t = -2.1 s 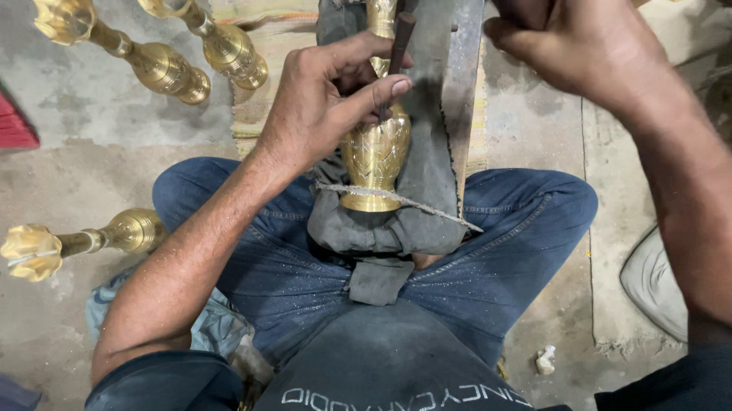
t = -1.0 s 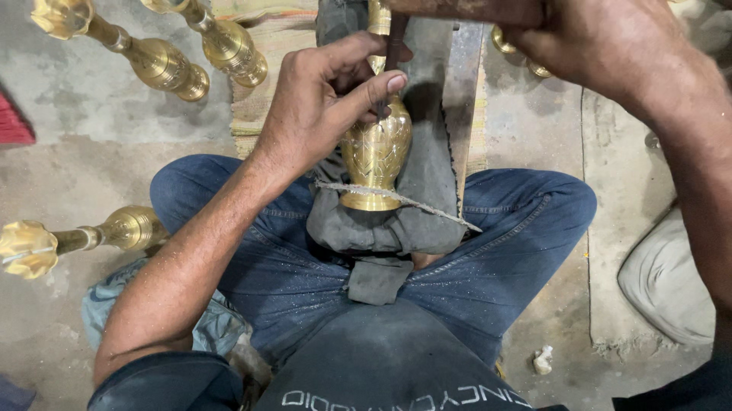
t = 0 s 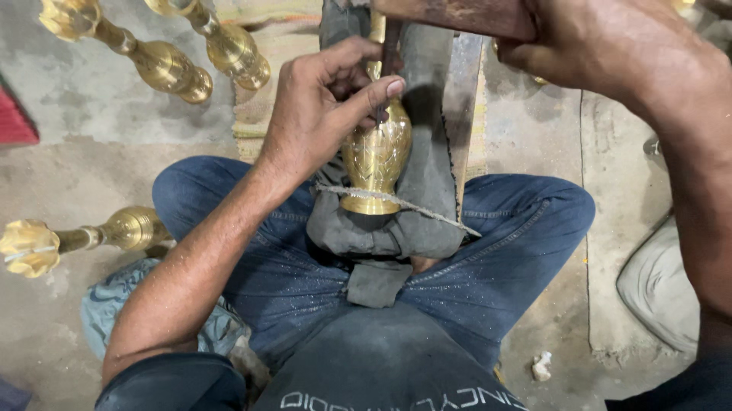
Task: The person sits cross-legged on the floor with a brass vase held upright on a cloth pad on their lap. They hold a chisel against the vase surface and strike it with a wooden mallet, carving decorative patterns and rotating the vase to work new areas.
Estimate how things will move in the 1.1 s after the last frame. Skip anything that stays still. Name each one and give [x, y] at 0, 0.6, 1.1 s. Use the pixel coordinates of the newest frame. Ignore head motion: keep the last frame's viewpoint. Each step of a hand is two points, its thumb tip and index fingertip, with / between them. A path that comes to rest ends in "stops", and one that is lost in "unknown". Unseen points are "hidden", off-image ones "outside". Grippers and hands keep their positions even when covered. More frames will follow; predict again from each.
wooden block mallet: [475, 14] [510, 6] [466, 15]
right hand: [506, 55]/[523, 43] [494, 41]/[511, 22] [489, 44]/[507, 20]

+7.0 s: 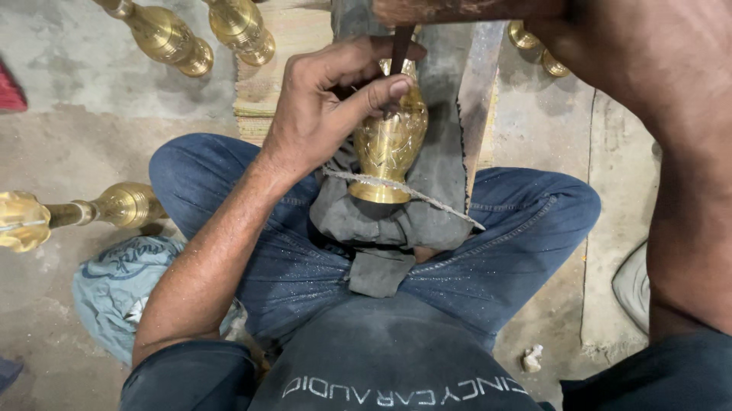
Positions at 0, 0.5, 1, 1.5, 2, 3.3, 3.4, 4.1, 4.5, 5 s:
dark metal chisel: [397, 64] [269, 85] [392, 102] [413, 101] [419, 111] [420, 102] stops
wooden block mallet: [492, 8] [393, 68] [414, 61] [509, 76] [521, 75] [553, 64] [513, 72] [549, 67] [522, 68] [555, 68]
left hand: [404, 87]/[407, 54] [292, 91]/[282, 65] [397, 132]/[389, 92] [417, 130]/[419, 85] [423, 131]/[426, 92] [423, 127]/[414, 100] [422, 128]/[419, 95] [423, 127]/[425, 87] [422, 128]/[418, 98] [420, 126]/[421, 92]
right hand: [535, 20]/[555, 5] [385, 130]/[435, 34] [402, 114]/[433, 50] [509, 105]/[532, 63] [573, 112]/[587, 74] [551, 90]/[573, 62] [552, 89]/[571, 59] [557, 90]/[569, 71] [558, 101]/[564, 69] [543, 89]/[562, 81]

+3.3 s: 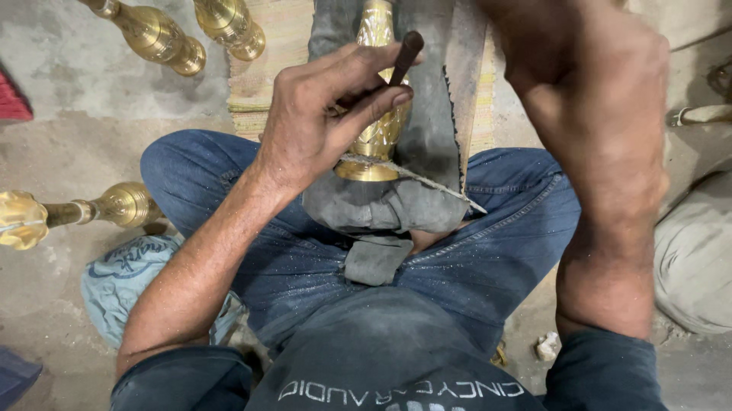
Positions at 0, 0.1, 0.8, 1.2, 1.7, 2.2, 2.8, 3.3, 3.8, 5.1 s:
wooden block mallet: [532, 23] [491, 36] [529, 28] [501, 32] [536, 29] [483, 34] [481, 34] [495, 28] [535, 27] [492, 31]
left hand: [402, 102]/[390, 74] [401, 102]/[395, 67] [402, 102]/[400, 59] [401, 103]/[394, 71] [399, 101]/[396, 64] [401, 97]/[398, 60] [398, 99]/[402, 57] [395, 102]/[398, 65] [395, 102]/[393, 65] [398, 99]/[397, 59]
right hand: [533, 52]/[552, 18] [534, 51]/[550, 15] [540, 53]/[549, 29] [543, 65]/[544, 28] [525, 53]/[544, 42] [544, 50]/[560, 32] [540, 53]/[546, 24] [540, 60]/[544, 31] [539, 46]/[549, 21] [538, 62]/[549, 18]

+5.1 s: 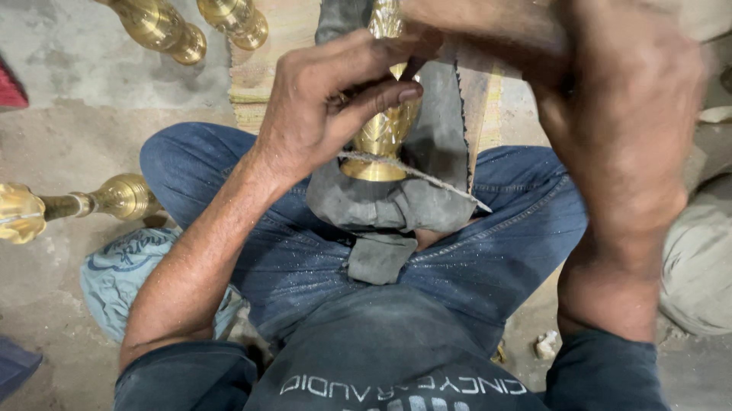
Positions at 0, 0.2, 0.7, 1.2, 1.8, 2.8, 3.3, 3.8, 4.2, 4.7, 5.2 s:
engraved brass vase: [383, 98] [383, 98] [383, 98] [383, 98] [379, 78] [395, 87] stops
dark metal chisel: [407, 73] [407, 76] [407, 78] [355, 86] [302, 94] [392, 82] [396, 66] [400, 72] [403, 68] [405, 67] [399, 72]
wooden block mallet: [509, 29] [500, 41] [548, 30] [481, 42] [409, 14] outside outside [491, 34] outside [498, 25] [506, 25]
left hand: [409, 97]/[410, 56] [410, 99]/[414, 54] [407, 101]/[411, 61] [378, 80]/[380, 38] [322, 102]/[305, 64] [404, 101]/[396, 55] [402, 96]/[396, 62] [407, 96]/[403, 54] [410, 91]/[401, 46] [412, 92]/[403, 49] [407, 97]/[400, 52]
right hand: [555, 62]/[570, 17] [556, 66]/[568, 17] [555, 67]/[569, 38] [512, 63]/[540, 23] [390, 97]/[425, 10] [442, 49]/[476, 6] [531, 21]/outside [536, 49]/[572, 26] [549, 42]/[577, 16] [530, 42]/[577, 3] [525, 52]/[562, 9]

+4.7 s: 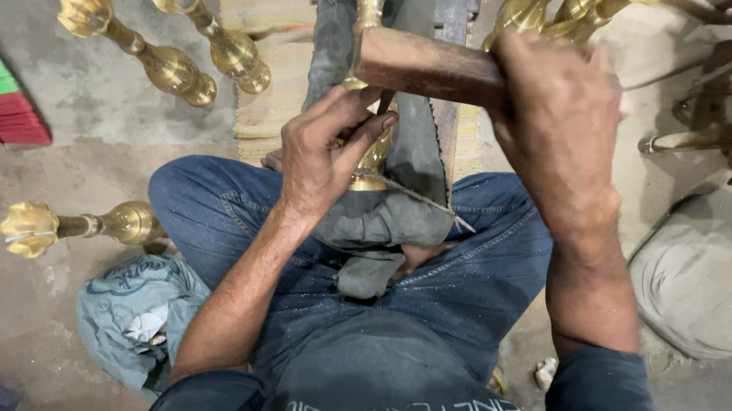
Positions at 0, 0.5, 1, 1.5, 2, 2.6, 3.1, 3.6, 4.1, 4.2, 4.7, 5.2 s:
dark metal chisel: [383, 105] [379, 108] [363, 118] [362, 114] [359, 112] [360, 117] [364, 115] [369, 117] [372, 120] [374, 115] [375, 121] [379, 121]
wooden block mallet: [452, 71] [460, 71] [430, 68] [432, 63] [457, 40] [494, 50] [493, 52] [451, 80] [451, 81] [492, 63] [450, 85] [470, 79]
left hand: [390, 124]/[381, 91] [386, 128]/[379, 93] [372, 128]/[357, 113] [373, 127]/[356, 101] [373, 130]/[356, 108] [373, 128]/[358, 100] [376, 130]/[360, 104] [378, 132]/[364, 104] [379, 133]/[370, 104] [380, 134]/[370, 101] [379, 139]/[371, 106] [381, 141]/[373, 106]
right hand: [478, 83]/[507, 54] [477, 91]/[499, 58] [496, 62]/[496, 50] [492, 50]/[499, 39] [500, 67]/[502, 52] [494, 83]/[510, 57] [510, 85]/[514, 51] [503, 80]/[507, 60] [500, 92]/[509, 70] [495, 88]/[507, 66] [493, 86]/[498, 67] [504, 107]/[508, 76]

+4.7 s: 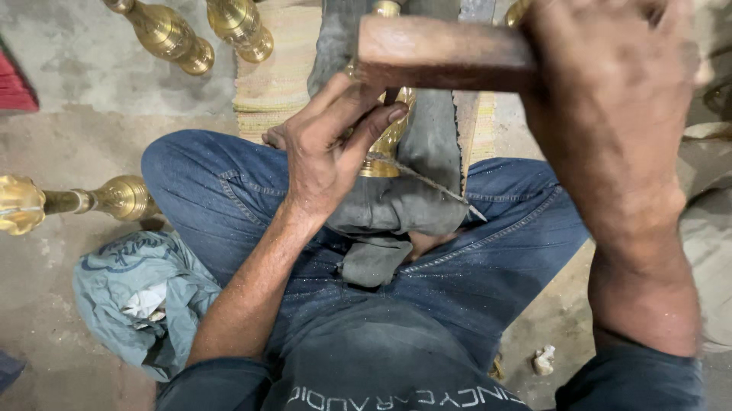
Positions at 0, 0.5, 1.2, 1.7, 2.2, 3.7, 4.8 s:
dark metal chisel: [390, 96] [394, 97] [346, 90] [408, 101] [408, 95] [414, 95] [418, 97]
wooden block mallet: [480, 57] [503, 51] [526, 55] [468, 87] [508, 71] [612, 72] [580, 85]
left hand: [394, 116]/[387, 79] [395, 120]/[390, 79] [361, 103]/[357, 82] [406, 123]/[414, 83] [405, 119]/[412, 78] [412, 119]/[417, 79] [415, 120]/[427, 79]
right hand: [531, 60]/[542, 37] [538, 85]/[550, 49] [513, 91]/[533, 71] [484, 127]/[499, 101] [542, 98]/[555, 71] [539, 99]/[564, 81] [528, 99]/[564, 86]

